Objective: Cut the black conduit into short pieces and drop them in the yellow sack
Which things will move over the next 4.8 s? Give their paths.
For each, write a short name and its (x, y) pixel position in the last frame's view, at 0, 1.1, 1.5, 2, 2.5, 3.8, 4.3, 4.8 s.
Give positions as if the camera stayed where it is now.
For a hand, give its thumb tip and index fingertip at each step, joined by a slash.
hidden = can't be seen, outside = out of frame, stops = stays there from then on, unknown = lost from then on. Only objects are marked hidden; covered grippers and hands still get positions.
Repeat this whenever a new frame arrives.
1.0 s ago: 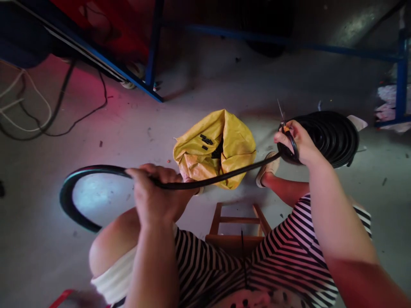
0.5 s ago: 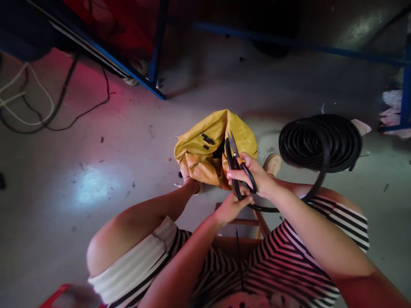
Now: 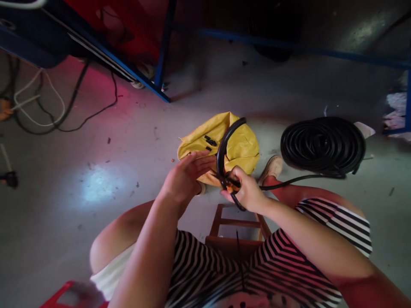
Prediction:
black conduit length: (221, 169) (208, 181) (206, 184) (206, 190) (203, 183) (219, 175) stops
black-handled scissors: (232, 187) (226, 202) (241, 175) (235, 179) stops
left hand: (198, 149)/(211, 152) (208, 160)/(211, 168) (197, 153)/(195, 167) (208, 158)/(209, 159) (201, 152)/(202, 159) (216, 165)/(217, 162) (217, 166)/(219, 160) (218, 168)/(221, 165)
right hand: (219, 195)/(233, 184) (212, 212)/(226, 196) (226, 188)/(241, 176) (222, 187)/(236, 180) stops

